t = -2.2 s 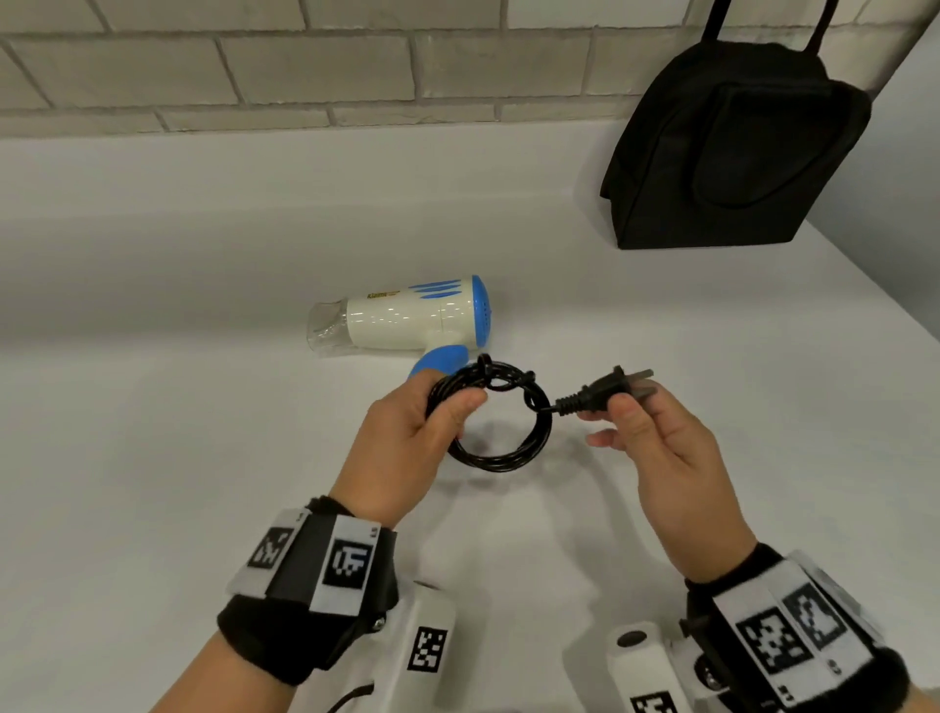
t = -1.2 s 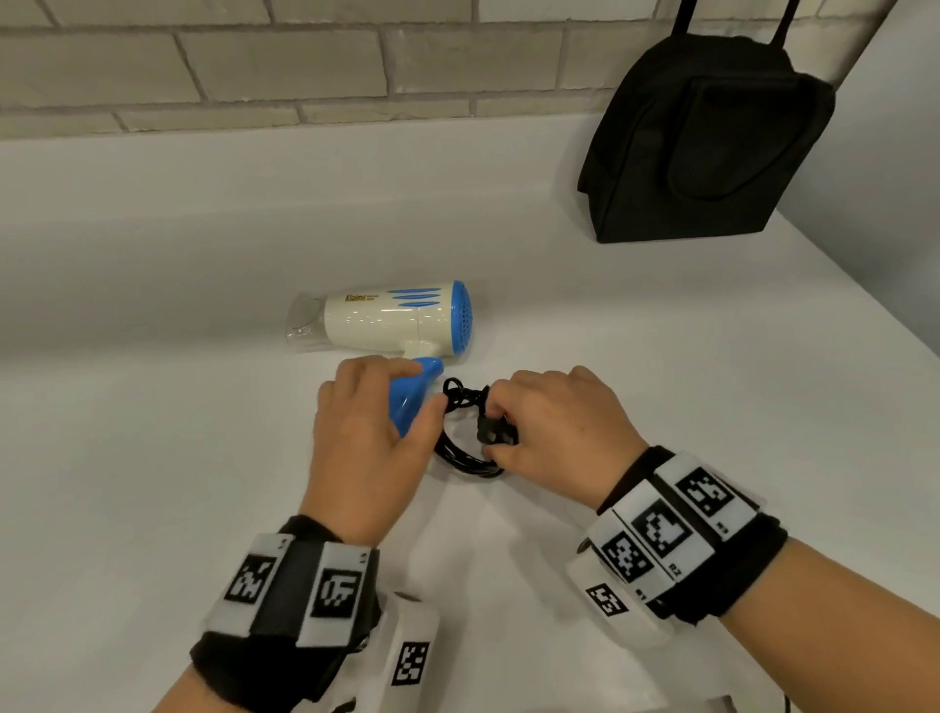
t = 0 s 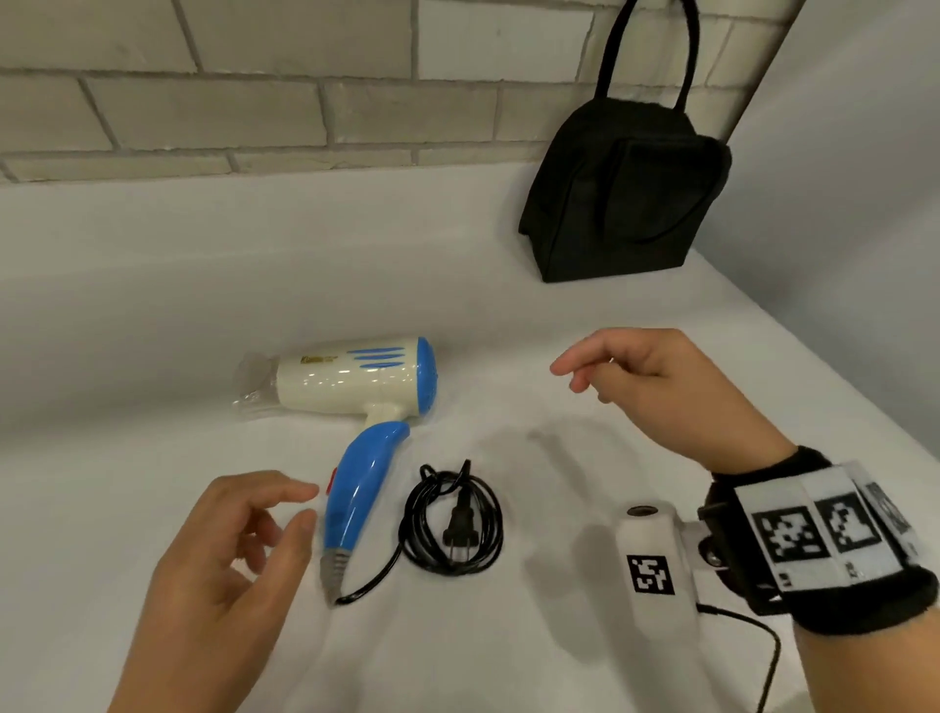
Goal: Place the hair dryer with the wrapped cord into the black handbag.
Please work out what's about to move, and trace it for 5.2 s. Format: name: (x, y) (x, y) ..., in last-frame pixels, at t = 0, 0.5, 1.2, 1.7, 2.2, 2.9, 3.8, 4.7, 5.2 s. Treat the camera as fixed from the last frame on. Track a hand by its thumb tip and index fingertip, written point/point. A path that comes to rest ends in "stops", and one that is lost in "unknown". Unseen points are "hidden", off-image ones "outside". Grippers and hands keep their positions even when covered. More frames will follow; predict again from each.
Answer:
black handbag: (623, 191) (620, 187) (628, 317) (635, 329) (663, 317) (589, 325) (700, 337) (662, 342) (667, 343)
right hand: (582, 364)/(548, 372) (690, 170)/(687, 107) (682, 292)/(659, 283) (737, 304)/(718, 311) (774, 242)/(783, 253) (735, 290)/(753, 301) (772, 307)/(693, 298) (697, 315)/(686, 277) (734, 314)/(707, 290)

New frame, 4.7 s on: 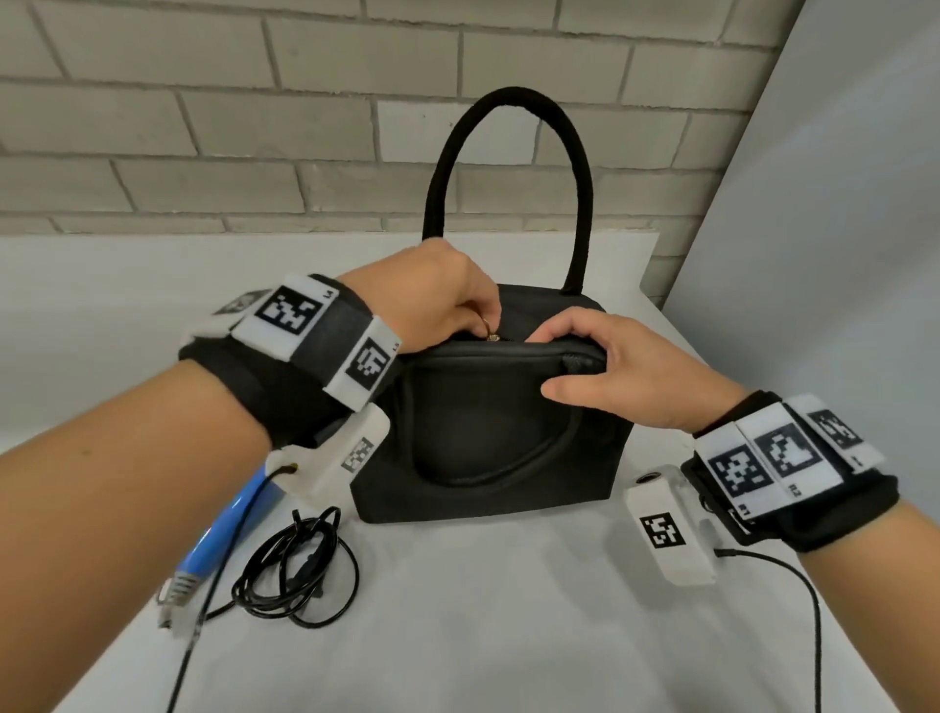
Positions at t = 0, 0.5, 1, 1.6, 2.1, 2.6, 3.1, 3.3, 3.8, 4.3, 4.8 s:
white and blue hair dryer: (231, 526) (231, 526) (231, 526) (249, 433) (223, 439) (211, 380) (195, 269) (283, 39) (587, 134) (455, 263) (429, 303)
coiled black power cord: (297, 570) (297, 570) (297, 570) (297, 570) (276, 557) (256, 548) (236, 490) (315, 322) (727, 290) hidden hidden
black handbag: (492, 409) (495, 409) (457, 398) (457, 398) (457, 398) (457, 398) (457, 398) (457, 398) (494, 398) (492, 411) (444, 408)
left hand: (487, 320)/(496, 331) (324, 405)/(347, 425) (277, 427)/(294, 409) (245, 525)/(222, 475) (238, 529)/(244, 502) (220, 526)/(173, 475) (212, 491)/(228, 375) (214, 364)/(261, 303) (436, 368)/(439, 329) (427, 419)/(434, 404) (369, 441)/(353, 434)
right hand: (535, 385)/(522, 347) (582, 388)/(551, 361) (571, 406)/(559, 298) (304, 559)/(341, 502) (271, 526)/(304, 506) (251, 489)/(255, 467) (216, 376)/(258, 379) (324, 224)/(371, 232) (624, 253)/(654, 216) (525, 323)/(532, 276) (486, 381)/(479, 332)

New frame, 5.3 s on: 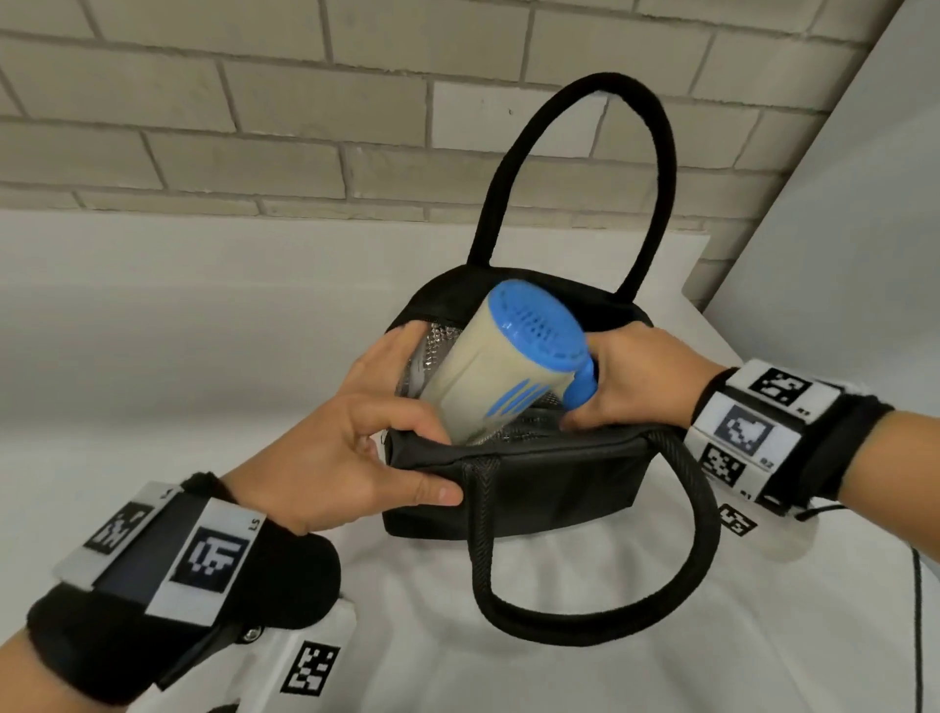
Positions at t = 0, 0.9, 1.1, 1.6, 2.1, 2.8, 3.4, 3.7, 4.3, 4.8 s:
white and blue hair dryer: (507, 365) (475, 394) (472, 388) (448, 347) (448, 347) (448, 347) hidden hidden hidden hidden
black handbag: (521, 448) (500, 452) (513, 445) (515, 436) (513, 421) (517, 414) (462, 450) (447, 422) (469, 412) (471, 433)
left hand: (456, 524)/(458, 481) (429, 480)/(404, 415) (399, 428)/(423, 389) (393, 357)/(416, 303) (425, 320)/(423, 298) (369, 457)/(378, 439) (352, 437)/(355, 421) (317, 413)/(301, 414) (331, 460)/(325, 436) (335, 467)/(320, 469)
right hand: (553, 418)/(549, 375) (529, 460)/(495, 416) (552, 384)/(512, 383) (627, 375)/(614, 386) (600, 369)/(597, 331) (539, 265)/(535, 256) (310, 434)/(315, 403) (287, 437)/(323, 420) (304, 410)/(315, 433) (309, 380)/(311, 409)

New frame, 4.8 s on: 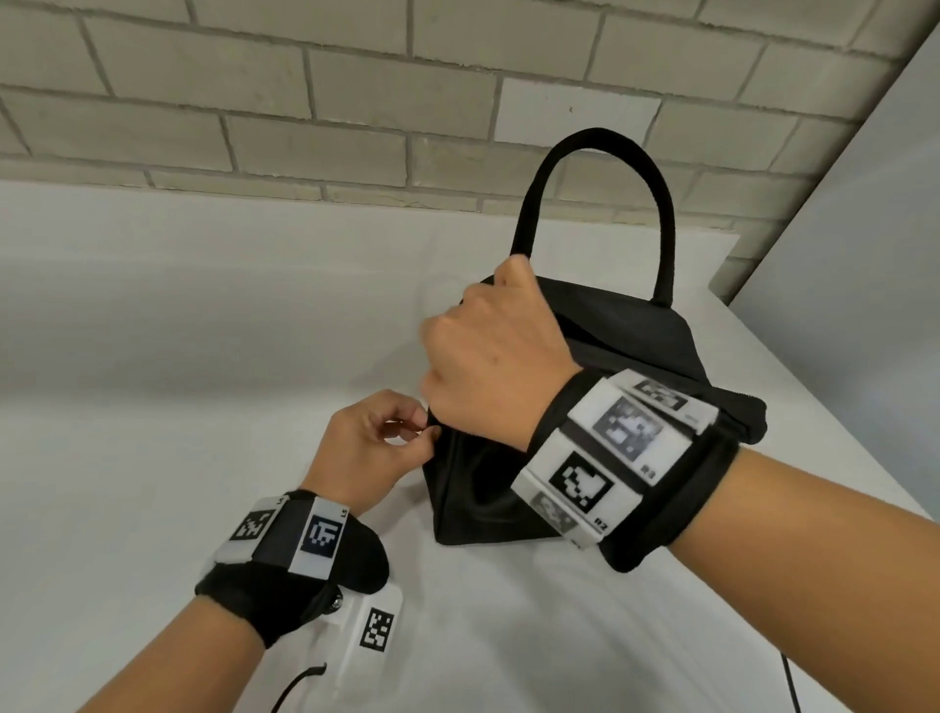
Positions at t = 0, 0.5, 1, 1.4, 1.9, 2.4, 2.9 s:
black handbag: (587, 397) (559, 413) (583, 414) (576, 416) (559, 408) (575, 415) (581, 416)
left hand: (433, 433)/(430, 433) (433, 453)/(425, 455) (548, 309)/(536, 298) (545, 316)/(528, 313) (542, 309)/(542, 294) (647, 297)/(628, 277) (634, 302)/(609, 303)
right hand: (445, 345)/(461, 369) (556, 271)/(579, 287) (551, 272)/(564, 292) (557, 281)/(576, 290) (633, 268)/(656, 279) (642, 272)/(671, 281) (657, 289)/(682, 298)

